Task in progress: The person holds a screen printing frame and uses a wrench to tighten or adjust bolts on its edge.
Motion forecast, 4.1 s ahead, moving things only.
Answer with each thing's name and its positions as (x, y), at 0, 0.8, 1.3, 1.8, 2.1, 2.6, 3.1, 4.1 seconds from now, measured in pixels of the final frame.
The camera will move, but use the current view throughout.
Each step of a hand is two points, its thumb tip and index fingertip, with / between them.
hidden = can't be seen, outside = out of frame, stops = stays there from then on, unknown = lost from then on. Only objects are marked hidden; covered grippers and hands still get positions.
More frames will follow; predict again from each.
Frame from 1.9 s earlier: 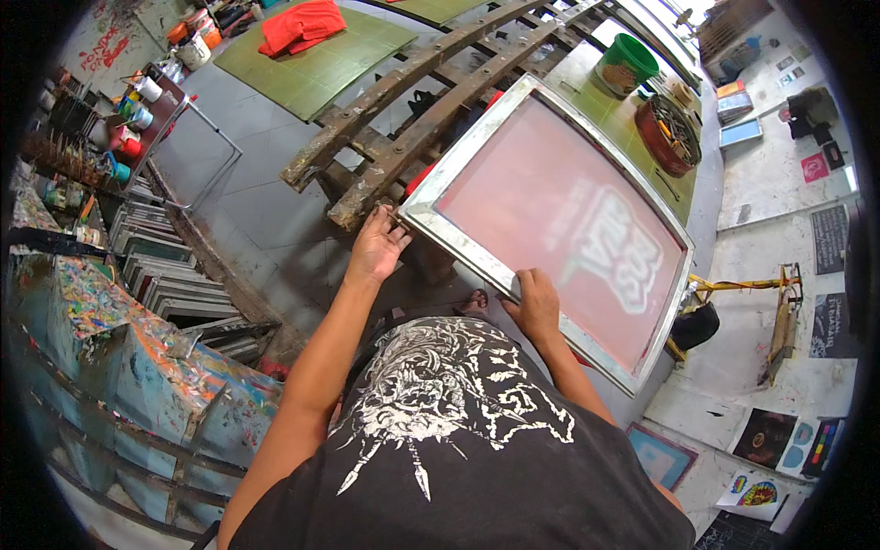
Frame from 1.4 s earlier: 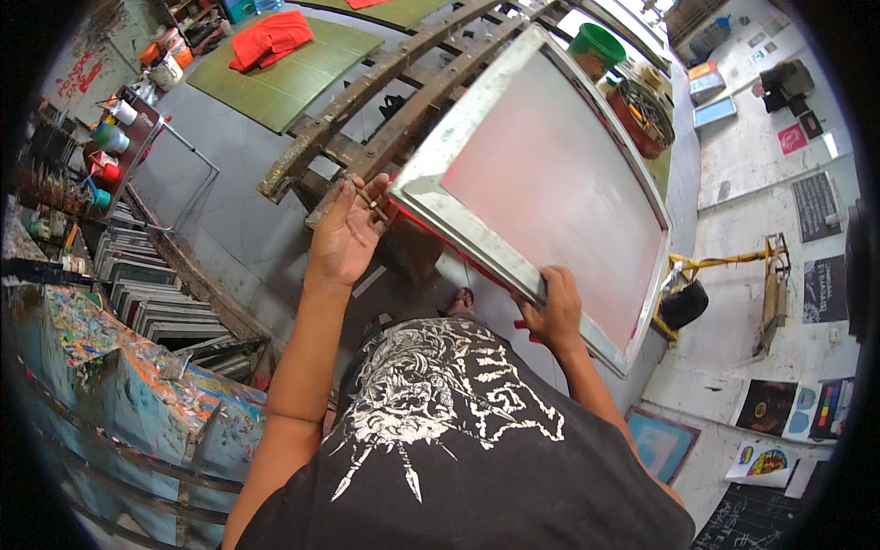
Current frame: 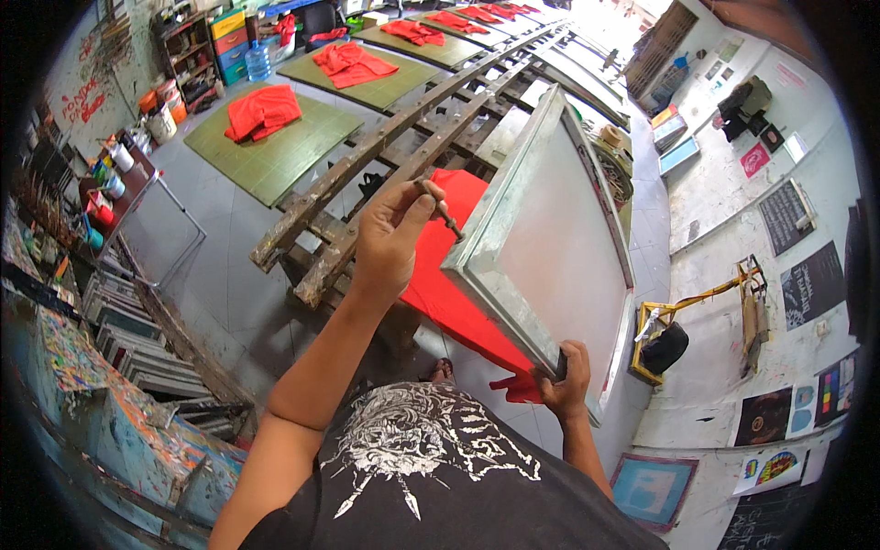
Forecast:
aluminium screen printing frame: (553, 247) (556, 250) (548, 261) (544, 261) (545, 252) (535, 252) stops
long dark threaded bolt: (443, 213) (451, 207) (441, 208) (434, 210) (439, 210) (425, 210) (414, 212) (410, 217)
left hand: (426, 197)/(438, 196) (438, 189)/(434, 174) (426, 193)/(433, 180) (419, 195)/(416, 185) (430, 193)/(429, 184) (408, 194)/(413, 192) (405, 201)/(403, 198) (395, 207)/(398, 197)
right hand: (537, 367)/(559, 346) (538, 363)/(562, 343) (535, 362)/(559, 342) (534, 359)/(555, 339) (534, 358)/(557, 336) (529, 356)/(549, 333) (523, 358)/(543, 334) (523, 363)/(541, 336)

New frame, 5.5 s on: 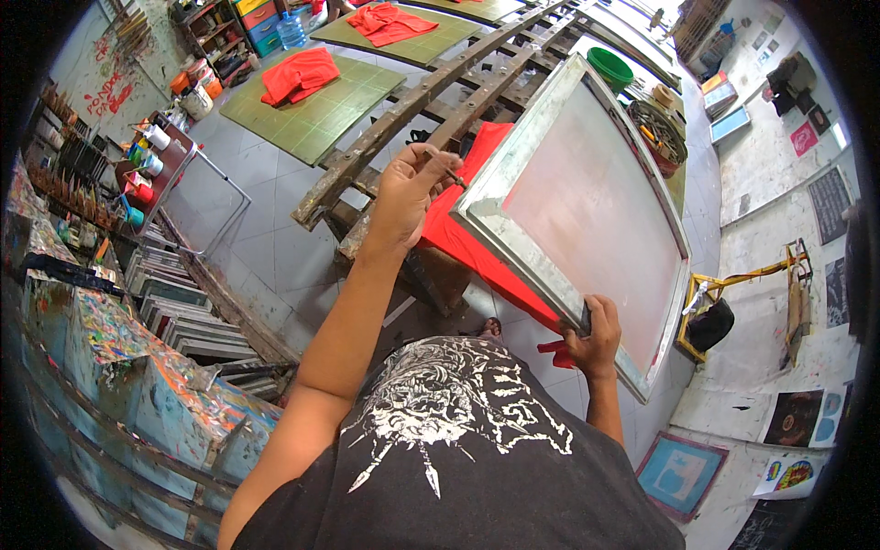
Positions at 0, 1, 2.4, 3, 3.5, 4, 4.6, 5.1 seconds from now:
left hand: (440, 159)/(443, 156) (433, 166)/(436, 162) (430, 169)/(439, 168) (425, 173)/(434, 171) (433, 177)/(443, 172) (436, 175)/(446, 173) (437, 174)/(446, 175) (436, 181)/(447, 172)

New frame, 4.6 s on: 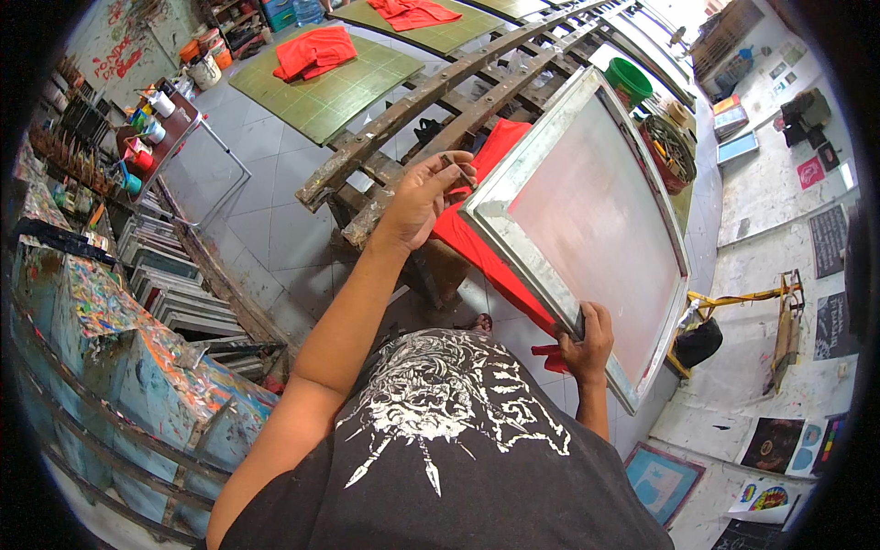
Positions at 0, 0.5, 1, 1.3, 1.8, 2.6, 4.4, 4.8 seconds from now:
aluminium screen printing frame: (587, 230) (587, 230) (587, 231) (587, 229) (591, 230) (621, 232) hidden (666, 382)
left hand: (458, 168)/(466, 170) (455, 175)/(467, 167) (453, 169)/(456, 171) (453, 169)/(461, 167) (431, 176)/(459, 177) (540, 226)/(528, 222) unknown
right hand: (566, 329)/(582, 304) (566, 328)/(582, 304) (565, 326)/(582, 304) (566, 326)/(583, 303) (570, 328)/(587, 307) (643, 304)/(670, 276) (678, 257)/(672, 252) (610, 142)/(604, 138)

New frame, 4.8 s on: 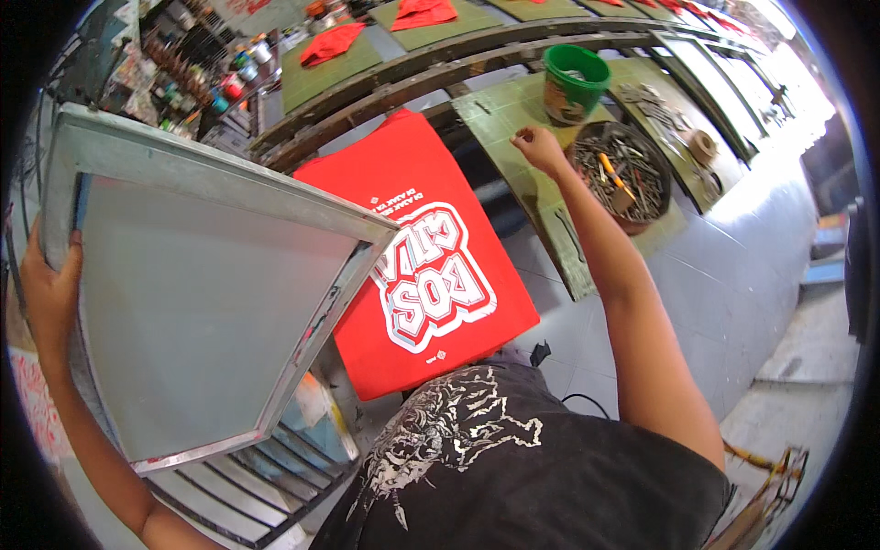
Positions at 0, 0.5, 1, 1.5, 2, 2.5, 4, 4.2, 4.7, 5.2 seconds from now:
aluminium screen printing frame: (206, 302) (259, 280) (280, 255) (271, 296) (272, 295) (276, 292) (276, 306) (278, 308) (282, 304) (287, 299)
long dark threaded bolt: hidden (183, 89) (226, 49) (156, 67) (185, 35) (193, 45) (179, 53) (183, 55) (190, 52) (203, 47)
long brownish metal bolt: (483, 106) (476, 108) (467, 138) (466, 221) (467, 223) stops
left hand: (64, 234)/(43, 212) (128, 230)/(97, 189) (152, 193)/(132, 148) (115, 224)/(88, 177) (128, 215)/(103, 182) (129, 218)/(98, 173) (122, 242)/(88, 201) (123, 241)/(88, 197) (127, 228)/(94, 183) (137, 217)/(105, 173)
right hand: (511, 140)/(518, 138) (479, 109)/(482, 102) (463, 122)/(460, 120) (467, 212)/(464, 209) (466, 213)/(464, 210) (475, 214)/(475, 220) stops

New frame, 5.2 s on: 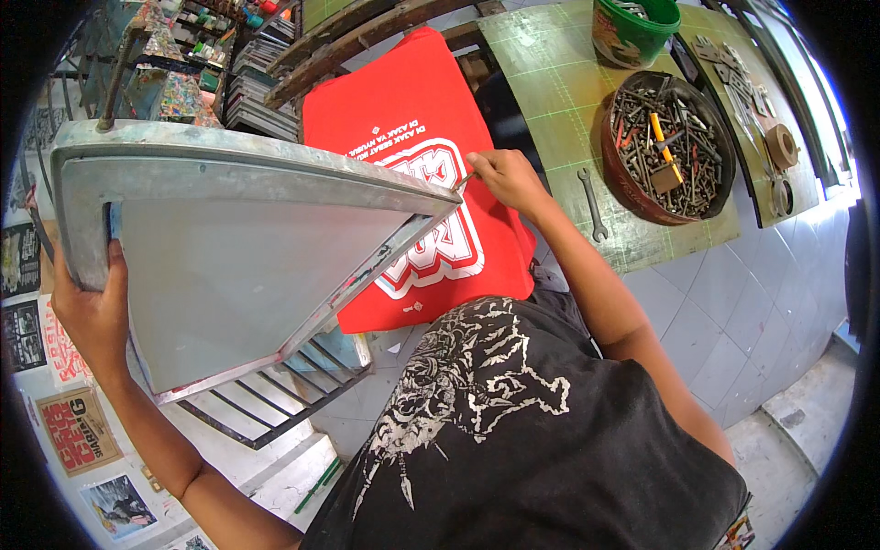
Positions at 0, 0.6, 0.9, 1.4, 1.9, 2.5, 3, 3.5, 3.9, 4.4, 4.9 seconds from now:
aluminium screen printing frame: (236, 272) (250, 260) (272, 252) (268, 275) (266, 288) (268, 283) (271, 281) (272, 284) (263, 293) (286, 296) (302, 276)
long dark threaded bolt: (120, 77) (159, 44) (214, 29) (194, 35) (183, 51) (192, 41) (200, 39) (220, 34) (231, 40) (249, 50) (219, 46)
long brownish metal bolt: (465, 180) (475, 186) (485, 201) (485, 202) (480, 206) (485, 202) (486, 201) (485, 202) (485, 206) (470, 208) (471, 205)
left hand: (106, 243)/(76, 221) (119, 228)/(91, 208) (139, 217)/(106, 196) (139, 234)/(105, 208) (132, 256)/(92, 223) (135, 255)/(96, 222) (138, 256)/(95, 224) (146, 268)/(101, 228) (165, 285)/(118, 211) (143, 281)/(106, 180) (146, 215)/(94, 130)
right hand: (474, 163)/(481, 170) (485, 175)/(488, 180) (497, 192)/(496, 191) (498, 192)/(499, 197) (489, 194)/(495, 201) (487, 188)/(500, 204) (491, 190)/(501, 199) (489, 205)/(500, 185) (481, 230)/(480, 207) (466, 223)/(466, 209) (478, 215)/(474, 201)

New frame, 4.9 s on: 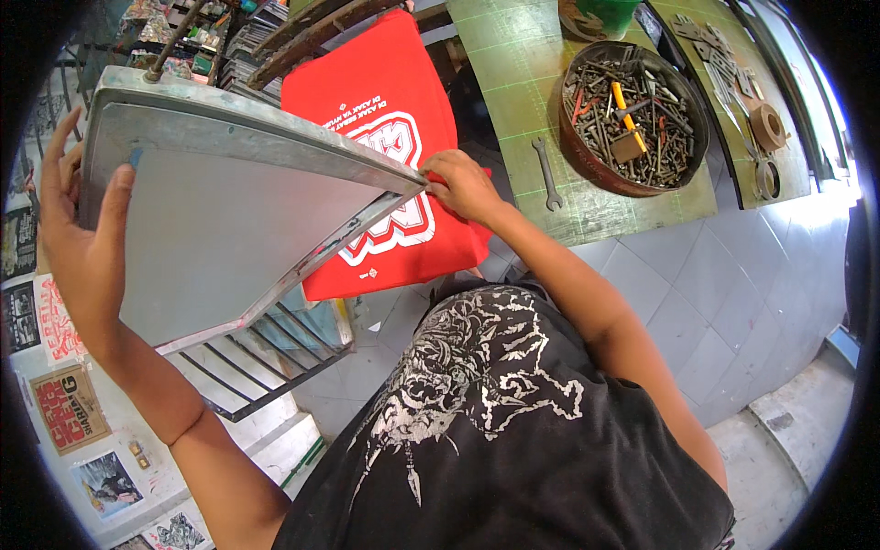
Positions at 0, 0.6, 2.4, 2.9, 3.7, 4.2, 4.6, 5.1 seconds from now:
aluminium screen printing frame: (234, 220) (231, 226) hidden (292, 168) (412, 156) (434, 166) (397, 218) (369, 193)
long brownish metal bolt: (425, 173) (428, 170) (453, 223) (452, 334) (462, 347) (474, 350) (475, 344) (458, 306)
left hand: (118, 169)/(86, 109) (116, 191)/(92, 146) unknown
right hand: (432, 183)/(428, 169) (433, 175)/(428, 170) (470, 227)/(476, 219) (465, 345)/(471, 340) (468, 360)/(475, 361) (484, 360)/(490, 358) (483, 357)/(487, 353) (467, 318)/(472, 309)

